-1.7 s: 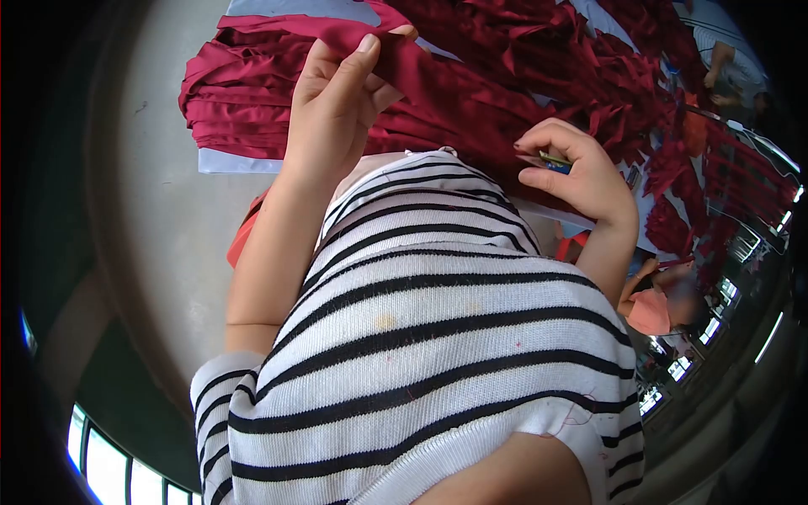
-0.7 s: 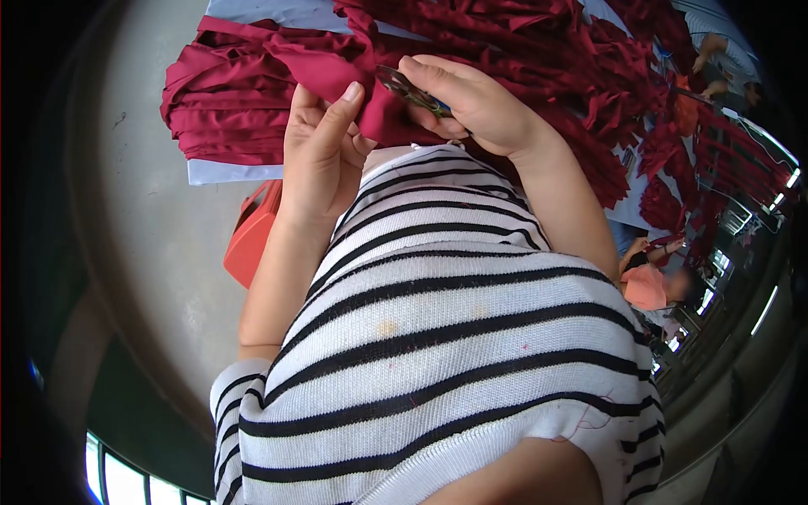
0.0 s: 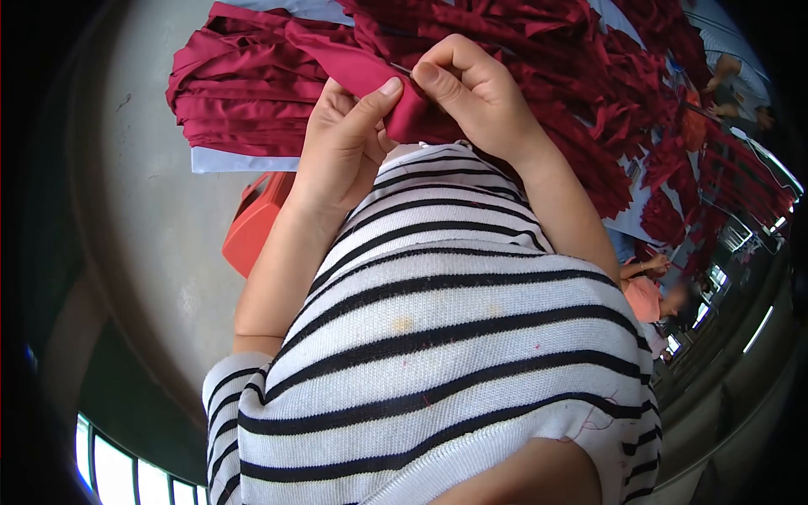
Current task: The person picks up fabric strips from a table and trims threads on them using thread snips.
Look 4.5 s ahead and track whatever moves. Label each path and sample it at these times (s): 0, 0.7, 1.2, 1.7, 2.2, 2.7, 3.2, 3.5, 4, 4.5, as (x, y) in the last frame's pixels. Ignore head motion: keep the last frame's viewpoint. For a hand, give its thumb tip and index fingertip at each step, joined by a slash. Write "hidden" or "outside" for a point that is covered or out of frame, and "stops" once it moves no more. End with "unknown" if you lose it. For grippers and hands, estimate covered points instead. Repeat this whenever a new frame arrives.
metal thread snips: (407, 72) (499, 68) (514, 60) (508, 89) (515, 80) (547, 95) (533, 131) (538, 139) (547, 131) (635, 112)
long crimson fabric strip: (391, 91) (413, 68) (432, 72) (434, 77) (445, 75) (445, 80) (427, 120) (421, 124) (462, 105) (513, 44)
left hand: (391, 82)/(384, 69) (411, 63)/(431, 53) (377, 55)/(417, 68) (388, 59)/(435, 65) (411, 68)/(437, 70) (474, 111)/(481, 99) (475, 129)/(491, 126) (477, 132)/(487, 127) (488, 130)/(490, 90) (398, 5)/outside
right hand: (424, 71)/(417, 77) (449, 83)/(454, 78) (524, 71)/(514, 67) (484, 89)/(505, 85) (503, 87)/(512, 86) (557, 106)/(548, 106) (525, 129)/(525, 129) (517, 134)/(522, 131) (519, 145)/(515, 103) (623, 111)/(636, 109)

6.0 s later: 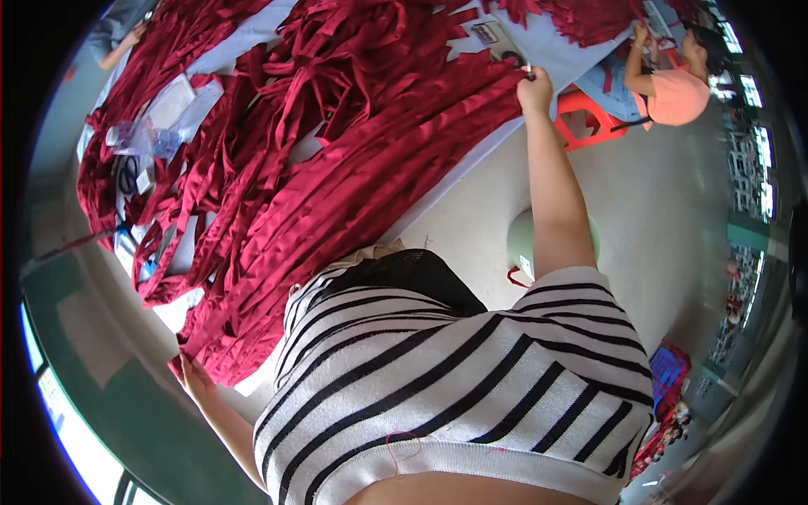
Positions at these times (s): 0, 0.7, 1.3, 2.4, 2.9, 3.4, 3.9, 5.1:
metal thread snips: (528, 71) (517, 34) (225, 261) (189, 245) (185, 212) (211, 274) (193, 363) (197, 370)
long crimson fabric strip: (331, 170) (297, 211) hidden hidden hidden hidden hidden hidden
long crimson fabric strip: hidden hidden hidden (168, 276) (173, 262) (187, 331) (186, 370) (189, 383)
left hand: (181, 357)/(175, 353) (195, 364)/(188, 374) (186, 316)/(185, 316) (172, 277)/(194, 259) (139, 342)/(118, 309) (171, 353)/(157, 333) (184, 374)/(172, 355) (193, 392)/(180, 363)
right hand: (527, 79)/(528, 67) (506, 43)/(514, 29) (228, 263)/(223, 253) (186, 270)/(190, 263) (195, 248)/(184, 235) (231, 310)/(211, 275) (194, 377)/(188, 352) (203, 372)/(187, 366)

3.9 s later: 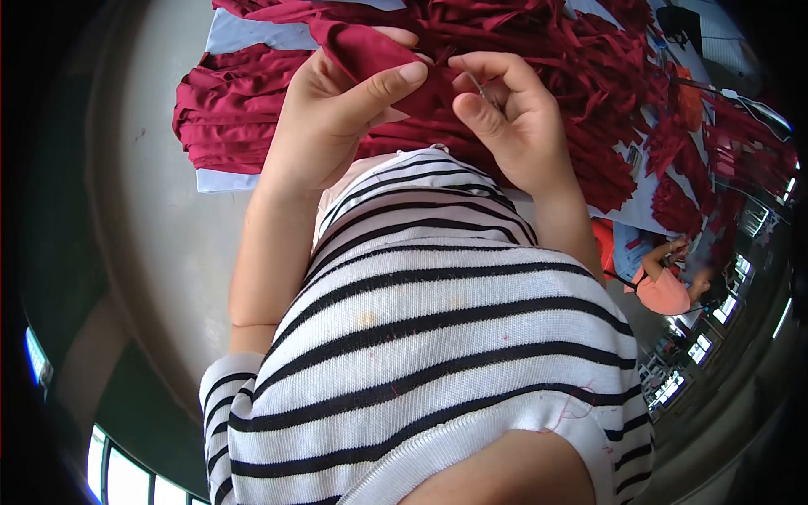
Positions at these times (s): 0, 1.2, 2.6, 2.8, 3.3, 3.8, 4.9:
metal thread snips: (485, 96) (506, 114) (499, 95) (498, 82) (415, 186) (387, 90) (299, 84)
long crimson fabric strip: (410, 73) (419, 91) (379, 77) (400, 78) (338, 136) (325, 126) (285, 104)
left hand: (408, 71)/(412, 36) (459, 114)/(441, 60) (427, 107)/(420, 92) (438, 110)/(417, 65) (300, 81)/(318, 83) (278, 105)/(289, 89) (251, 94)/(288, 53)
right hand: (459, 102)/(465, 75) (481, 119)/(494, 89) (474, 90)/(479, 81) (455, 102)/(456, 100) (400, 185)/(411, 175) (398, 81)/(379, 109) (300, 81)/(300, 95)

